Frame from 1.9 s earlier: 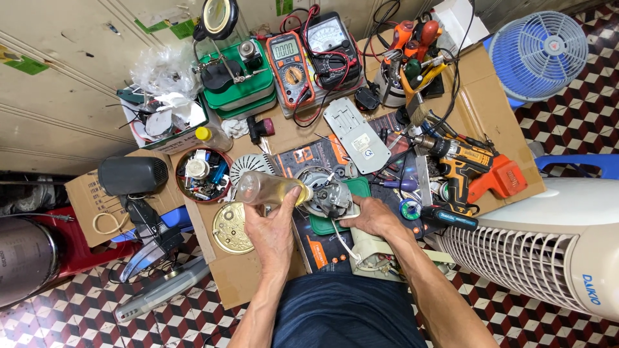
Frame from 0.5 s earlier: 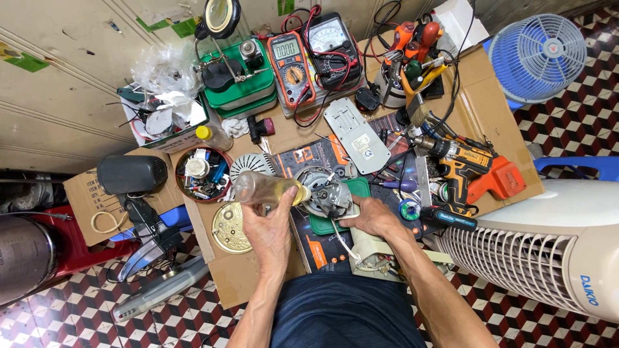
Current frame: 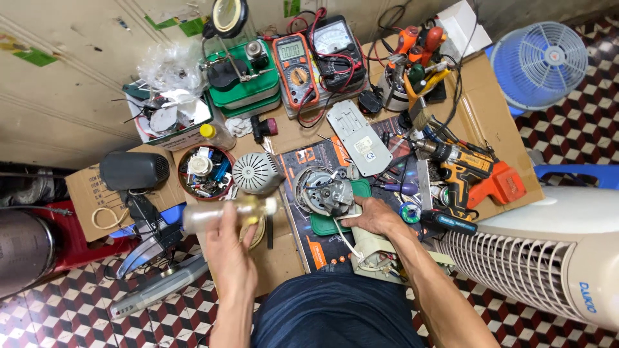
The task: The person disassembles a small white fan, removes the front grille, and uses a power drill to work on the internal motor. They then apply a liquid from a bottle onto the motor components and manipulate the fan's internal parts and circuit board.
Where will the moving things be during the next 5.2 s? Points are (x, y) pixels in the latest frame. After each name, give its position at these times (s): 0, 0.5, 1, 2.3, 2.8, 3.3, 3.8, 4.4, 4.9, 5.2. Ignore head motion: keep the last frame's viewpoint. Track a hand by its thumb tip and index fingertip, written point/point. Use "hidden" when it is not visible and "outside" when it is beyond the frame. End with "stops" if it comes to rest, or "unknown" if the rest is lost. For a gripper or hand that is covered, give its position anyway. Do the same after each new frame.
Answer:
clear plastic oil bottle with white nozzle: (230, 213) (279, 240) stops
left hand: (227, 208)/(226, 204) (272, 234)/(290, 235) (294, 248)/(312, 243) (301, 185)/(304, 184) (298, 182)/(303, 183) (297, 177)/(305, 179) (297, 181)/(305, 181) (300, 178)/(308, 178) (300, 184)/(304, 186) (302, 180)/(306, 180)
right hand: (344, 225)/(354, 197) (345, 226)/(355, 209) (349, 228)/(364, 222) (353, 225)/(357, 212) stops

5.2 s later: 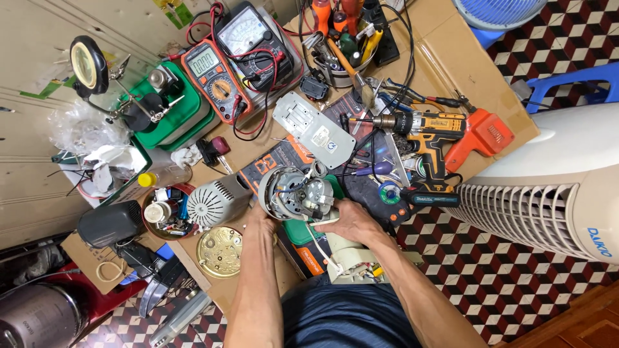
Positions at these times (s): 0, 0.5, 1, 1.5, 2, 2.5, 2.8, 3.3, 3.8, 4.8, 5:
left hand: (267, 187)/(272, 186) (269, 187)/(275, 187) (268, 187)/(273, 183) (269, 185)/(273, 184) (271, 183)/(277, 181) (260, 181)/(273, 179) (266, 186)/(274, 183) (252, 198)/(264, 193) (322, 224)/(308, 213) (312, 217)/(296, 206) (307, 226)/(291, 208)
right hand: (318, 231)/(327, 208) (319, 230)/(328, 207) (317, 229)/(324, 206) (319, 227)/(328, 206) (319, 227)/(329, 209) (318, 228)/(335, 212) (315, 229)/(324, 206) (315, 229)/(327, 200) (321, 224)/(325, 196) stops

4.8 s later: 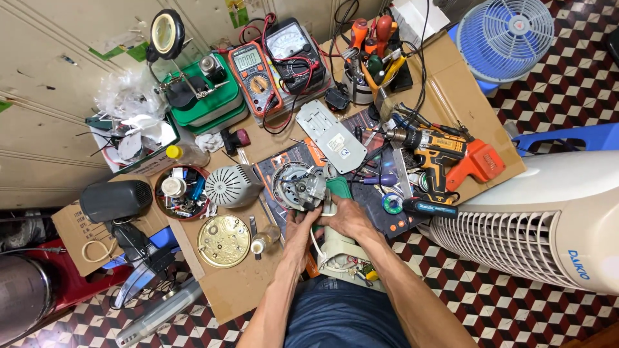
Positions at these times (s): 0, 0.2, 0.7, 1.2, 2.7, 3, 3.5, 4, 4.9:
cream fan body with exposed motor: (326, 218) (325, 219) (328, 216) (323, 220) (324, 218) (331, 222) (331, 224) (334, 224) (333, 231)
left hand: (318, 210)/(301, 203) (313, 217)/(297, 204) (305, 221)/(317, 219) (330, 236)/(333, 231) (339, 250)/(317, 226) (342, 244)/(310, 231) (347, 259)/(316, 240) (350, 260)/(319, 238) (344, 266)/(312, 242)
right hand: (319, 224)/(330, 197) (318, 224)/(330, 197) (317, 217)/(326, 193) (316, 219)/(326, 197) (366, 246)/(365, 240) (366, 251)/(358, 245) (394, 223)/(389, 219) (369, 231)/(382, 238) (383, 227)/(386, 229)

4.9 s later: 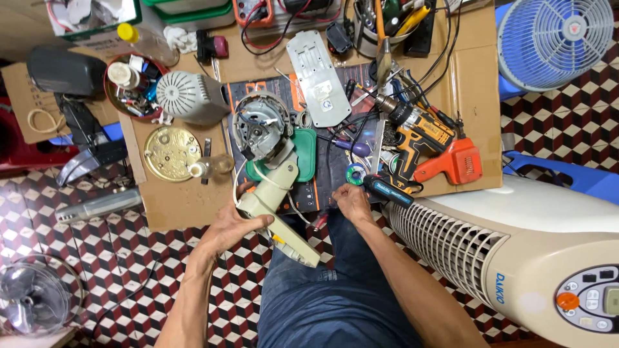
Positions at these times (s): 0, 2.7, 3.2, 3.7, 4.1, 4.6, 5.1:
cream fan body with exposed motor: (274, 182) hidden hidden hidden (265, 173) (265, 179) (270, 178)
black power cord with plug: (455, 39) outside (520, 10) (479, 122) (492, 99) (454, 18) (496, 21)
right hand: (334, 193)/(337, 196) outside (585, 23)/(575, 23) (478, 126)/(474, 141) (482, 46)/(484, 63) (465, 24)/(467, 15) (435, 19)/(430, 19)

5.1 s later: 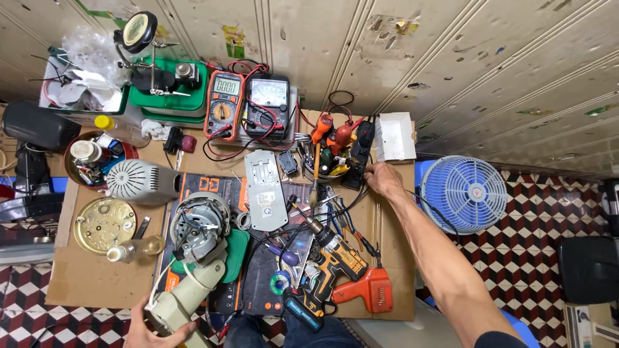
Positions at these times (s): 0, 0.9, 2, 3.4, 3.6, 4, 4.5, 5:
cream fan body with exposed motor: (200, 276) (197, 283) (190, 304) stops
black power cord with plug: (406, 191) (385, 182) (399, 216) stops
left hand: (192, 324)/(148, 296) (193, 332)/(155, 299) (197, 335)/(156, 297) (197, 333)/(154, 298) (195, 335)/(152, 299) (194, 336)/(154, 299) (192, 338)/(147, 300) (191, 340)/(148, 303)
right hand: (367, 175)/(365, 173) (366, 174)/(372, 170) (199, 339)/(197, 326) outside/(217, 324) outside/(216, 327) outside/(217, 326) (208, 346)/(223, 320) outside/(216, 327)

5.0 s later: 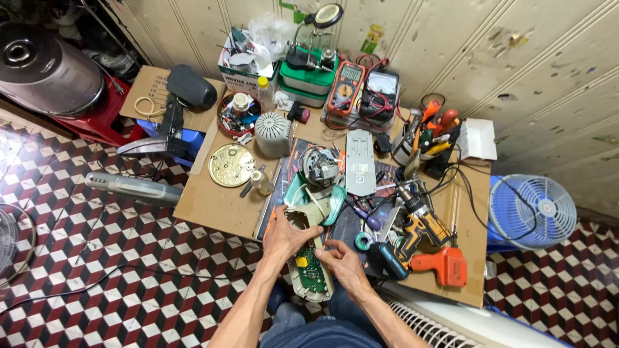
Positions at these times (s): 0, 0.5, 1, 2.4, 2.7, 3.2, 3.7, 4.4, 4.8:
left hand: (320, 232)/(282, 205) (318, 231)/(281, 204) (314, 229)/(279, 204) (316, 228)/(282, 201) (315, 228)/(283, 202) (314, 228)/(284, 202) (313, 228)/(280, 201) (310, 231)/(278, 205) (306, 233)/(275, 206)
right hand: (317, 252)/(323, 244) (315, 258)/(317, 249) (309, 262)/(309, 252) (310, 258)/(307, 248) (309, 257)/(306, 248) (307, 258)/(305, 249) (306, 258)/(305, 248) (305, 259)/(306, 249) (302, 261)/(303, 249)

